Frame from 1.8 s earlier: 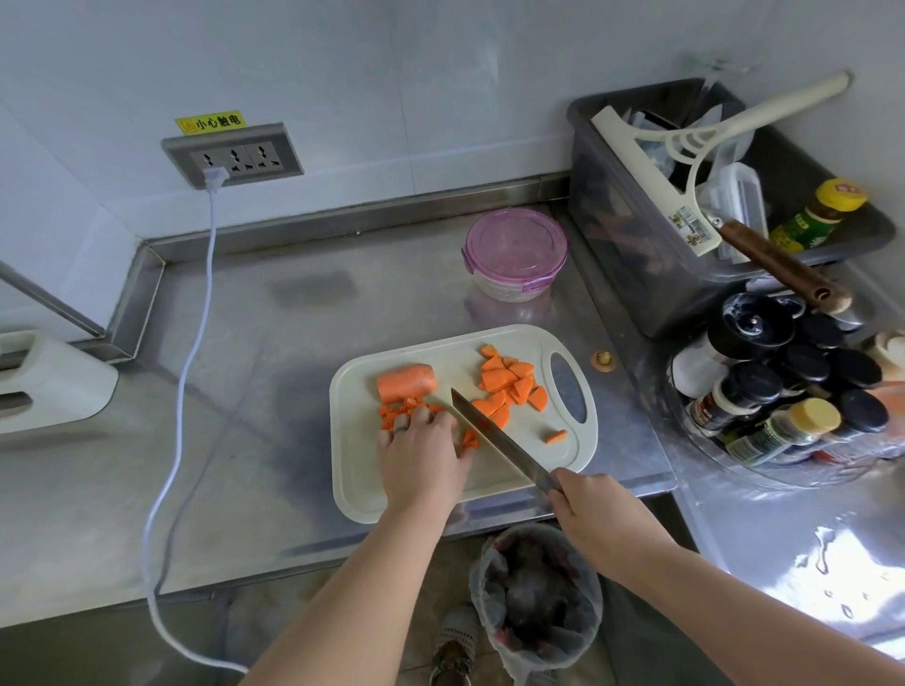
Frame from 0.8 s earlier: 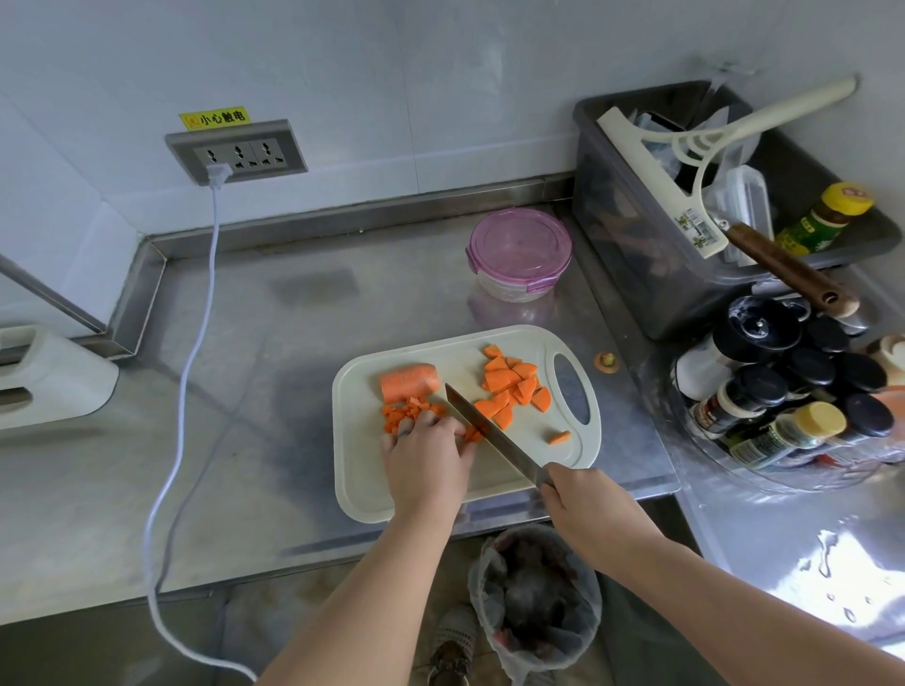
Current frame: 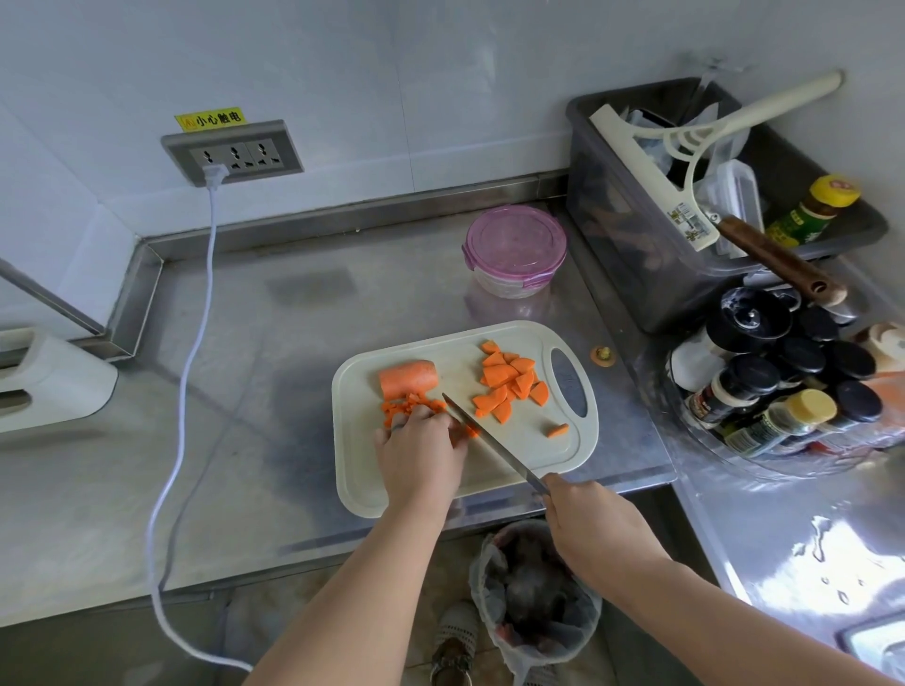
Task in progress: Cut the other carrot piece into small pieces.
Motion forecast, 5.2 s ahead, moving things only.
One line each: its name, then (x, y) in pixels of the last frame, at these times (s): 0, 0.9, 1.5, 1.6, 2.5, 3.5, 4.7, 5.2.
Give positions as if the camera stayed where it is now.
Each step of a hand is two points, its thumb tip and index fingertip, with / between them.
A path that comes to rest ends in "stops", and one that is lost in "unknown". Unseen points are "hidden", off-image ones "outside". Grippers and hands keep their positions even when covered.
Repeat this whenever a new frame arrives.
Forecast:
kitchen knife: (509, 458) (511, 446) (535, 407) (527, 410) (479, 429) (550, 349) (536, 366) (501, 434)
diced carrot bits: (444, 421) (449, 419) (406, 415) (403, 409) (410, 424) (398, 419) stops
small stack of carrot slices: (498, 375) (498, 375) (498, 375) (498, 375) (498, 375) (498, 368) (480, 440) (469, 436)
left hand: (466, 424)/(452, 421) (448, 415)/(443, 410) (475, 416)/(471, 416) (454, 430)/(454, 426) (381, 401)/(394, 397) (491, 372)/(507, 348) (489, 437)/(489, 416) (478, 432)/(472, 430)
right hand: (557, 499)/(545, 486) (552, 477)/(542, 471) (580, 437)/(574, 431) (572, 437)/(563, 426) (565, 464)/(541, 446) (586, 386)/(573, 387) (564, 398)/(551, 395) (534, 465)/(532, 487)

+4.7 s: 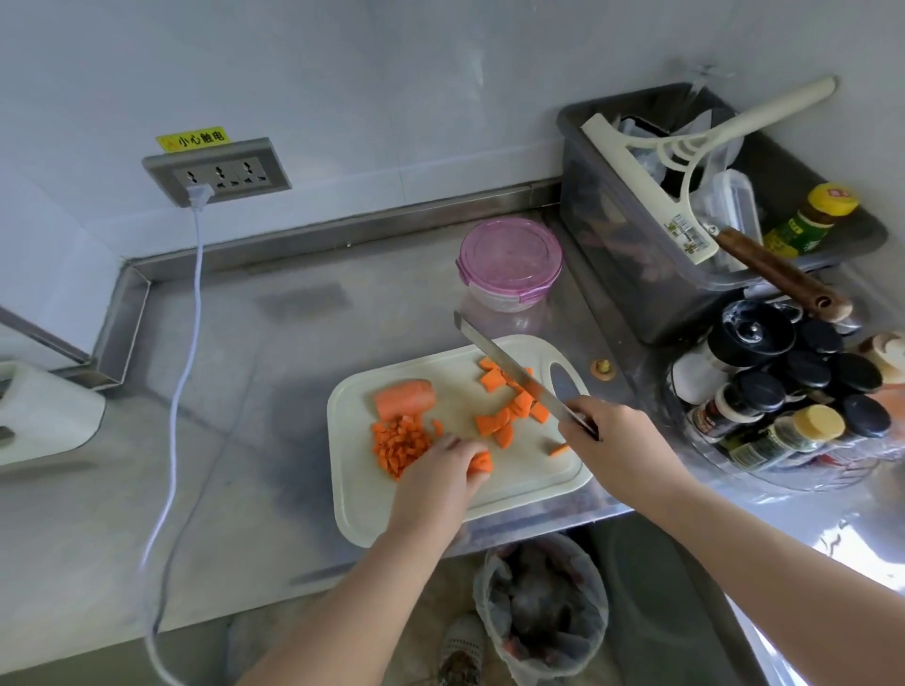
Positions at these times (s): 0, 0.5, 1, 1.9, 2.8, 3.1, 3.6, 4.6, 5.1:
kitchen knife: (534, 386) (502, 458) (497, 458) (495, 460) (502, 444) (499, 448) (496, 449) (489, 448) (486, 448)
small stack of carrot slices: (479, 461) (468, 457) (467, 451) (470, 440) stops
left hand: (489, 459)/(488, 436) (477, 454)/(471, 452) (469, 451)/(464, 435) (468, 443)/(457, 433) (475, 439)/(459, 429) (475, 441)/(465, 435) (464, 434)/(459, 427) stops
right hand: (564, 419)/(551, 416) (536, 489)/(535, 512) (523, 486)/(516, 500) (503, 504)/(508, 502) (536, 493)/(529, 496) (531, 495)/(521, 491) (530, 505)/(521, 483) (523, 514)/(512, 477) (527, 505)/(514, 477)

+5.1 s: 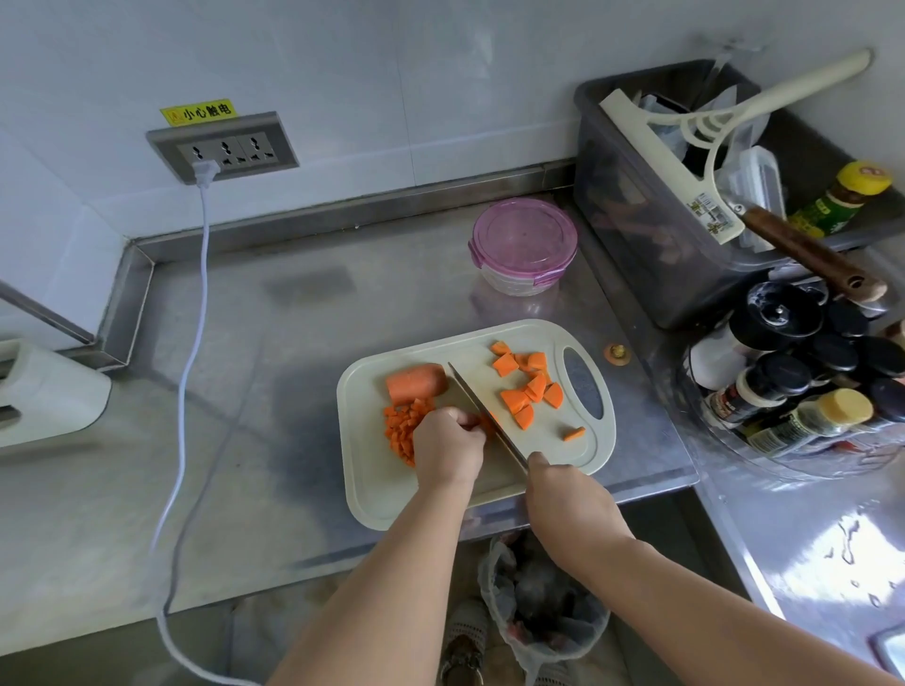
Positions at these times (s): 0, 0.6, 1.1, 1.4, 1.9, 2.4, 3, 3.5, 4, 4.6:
kitchen knife: (501, 431) (498, 424) (496, 434) (495, 433) (492, 432) (495, 429) (508, 444) (548, 394) stops
left hand: (476, 419)/(475, 415) (478, 419)/(475, 419) (481, 419)/(479, 424) (478, 422)/(479, 422) (470, 425)/(472, 422) (465, 415)/(469, 411) (497, 367)/(516, 377) (472, 417)/(508, 395) (480, 422)/(507, 393) (485, 427)/(502, 401)
right hand: (543, 488)/(528, 461) (538, 486)/(528, 457) (533, 487)/(526, 476) (532, 476)/(527, 475) (531, 494)/(518, 468) (541, 489)/(526, 464) (535, 471)/(525, 464) (589, 442)/(577, 431) (586, 443)/(578, 424) (584, 441)/(574, 434)

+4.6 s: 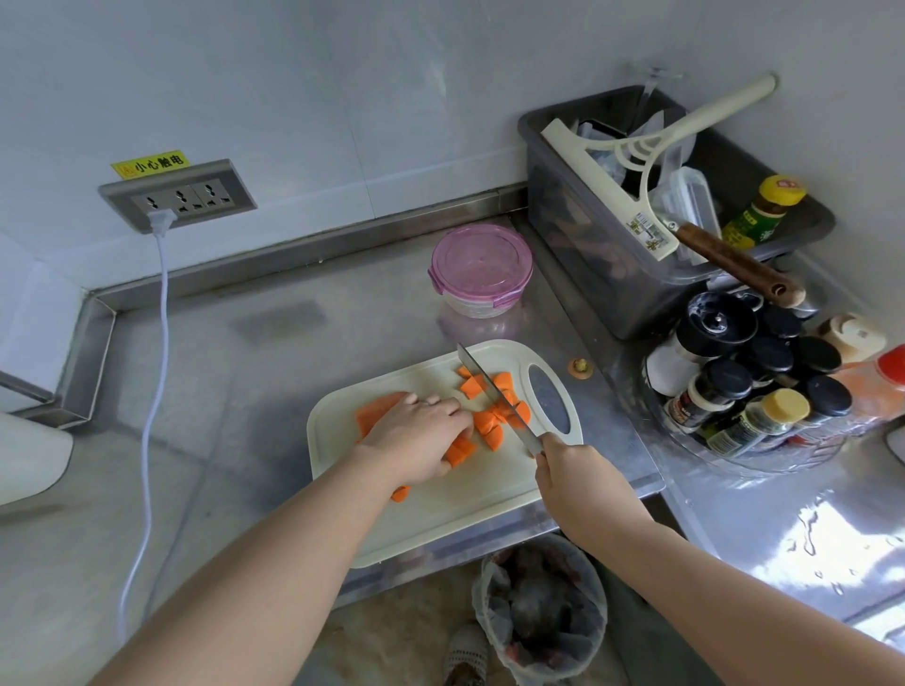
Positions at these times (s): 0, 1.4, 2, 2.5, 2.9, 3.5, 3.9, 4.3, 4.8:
kitchen knife: (511, 414) (483, 455) (485, 459) (485, 457) (484, 455) (486, 452) stops
left hand: (455, 452)/(471, 424) (454, 457)/(445, 441) (458, 461)/(456, 442) (464, 460)/(459, 446) (450, 446)/(448, 441) (455, 459)/(455, 442) (480, 460)/(460, 438) (472, 453)/(461, 442) (473, 454)/(465, 447)
right hand: (551, 459)/(542, 452) (522, 505)/(512, 491) (510, 494)/(509, 500) (509, 493)/(509, 500) (507, 491)/(506, 496) (510, 481)/(513, 498) stops

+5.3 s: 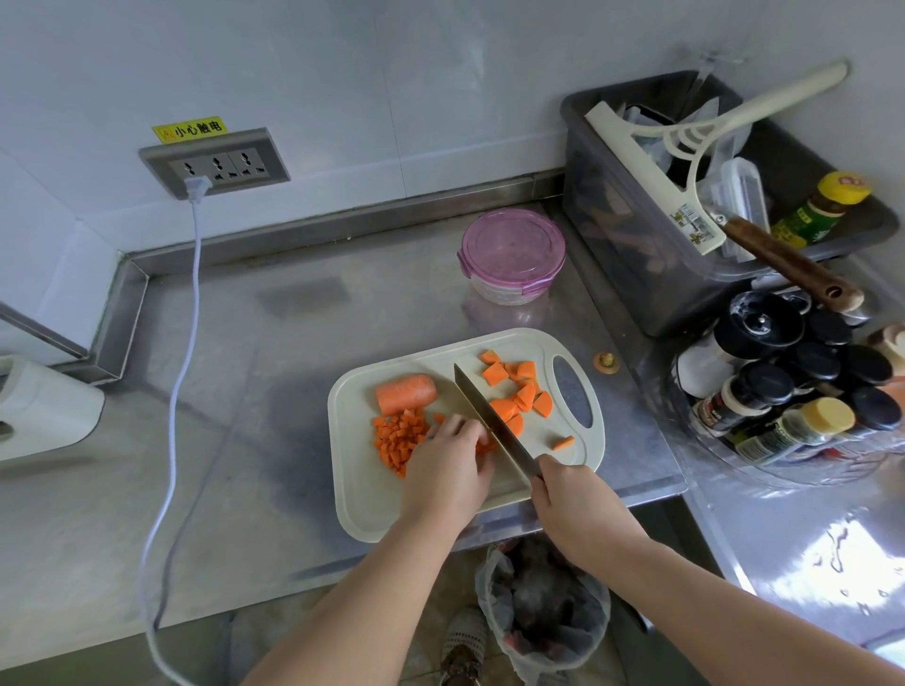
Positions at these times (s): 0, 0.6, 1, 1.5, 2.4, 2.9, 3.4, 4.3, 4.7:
left hand: (494, 443)/(486, 432) (488, 449)/(477, 428) (488, 450)/(477, 427) (489, 451)/(474, 428) (485, 449)/(469, 424) (493, 450)/(471, 416) (494, 446)/(475, 417) (486, 444)/(470, 414) (487, 450)/(472, 426)
right hand: (530, 468)/(530, 484) (526, 479)/(521, 476) (525, 480)/(520, 475) (530, 474)/(531, 483) (539, 483)/(538, 493) (543, 480)/(544, 493) (547, 482)/(548, 497) (528, 488)/(526, 493) (531, 482)/(528, 488)

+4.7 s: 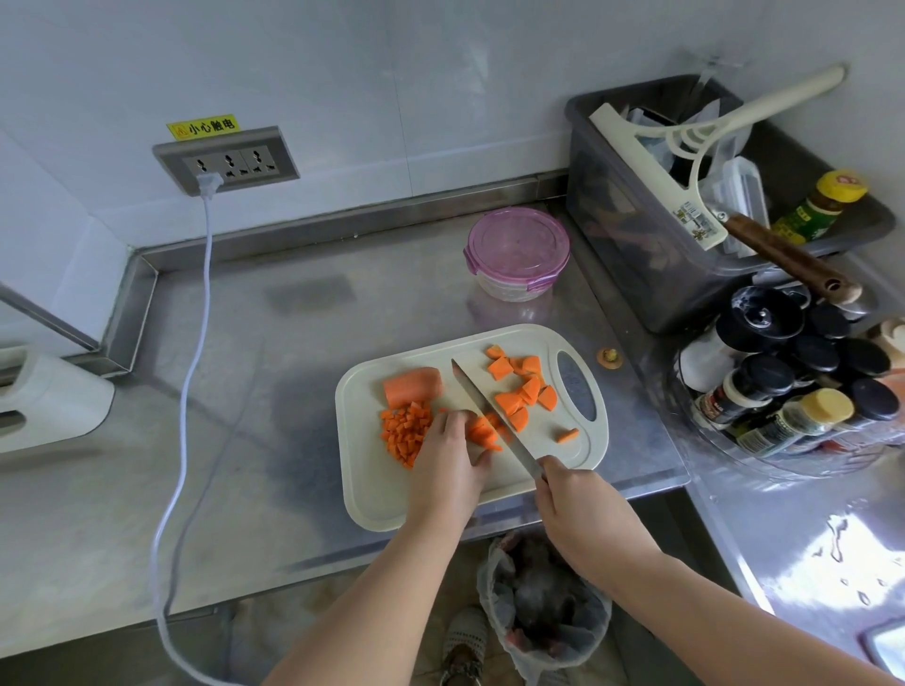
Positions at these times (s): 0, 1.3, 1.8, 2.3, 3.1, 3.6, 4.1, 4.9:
left hand: (493, 441)/(478, 417) (475, 434)/(459, 422) (458, 434)/(453, 423) (467, 407)/(464, 404) (445, 398)/(449, 393) (449, 369)/(452, 358) (456, 368)/(450, 355) (451, 393)/(448, 375)
right hand: (537, 472)/(534, 479) (543, 473)/(544, 490) (551, 470)/(552, 486) (544, 471)/(544, 484) (543, 493)/(532, 484) (537, 494)/(526, 481) (534, 492)/(525, 479) (529, 504)/(523, 477)

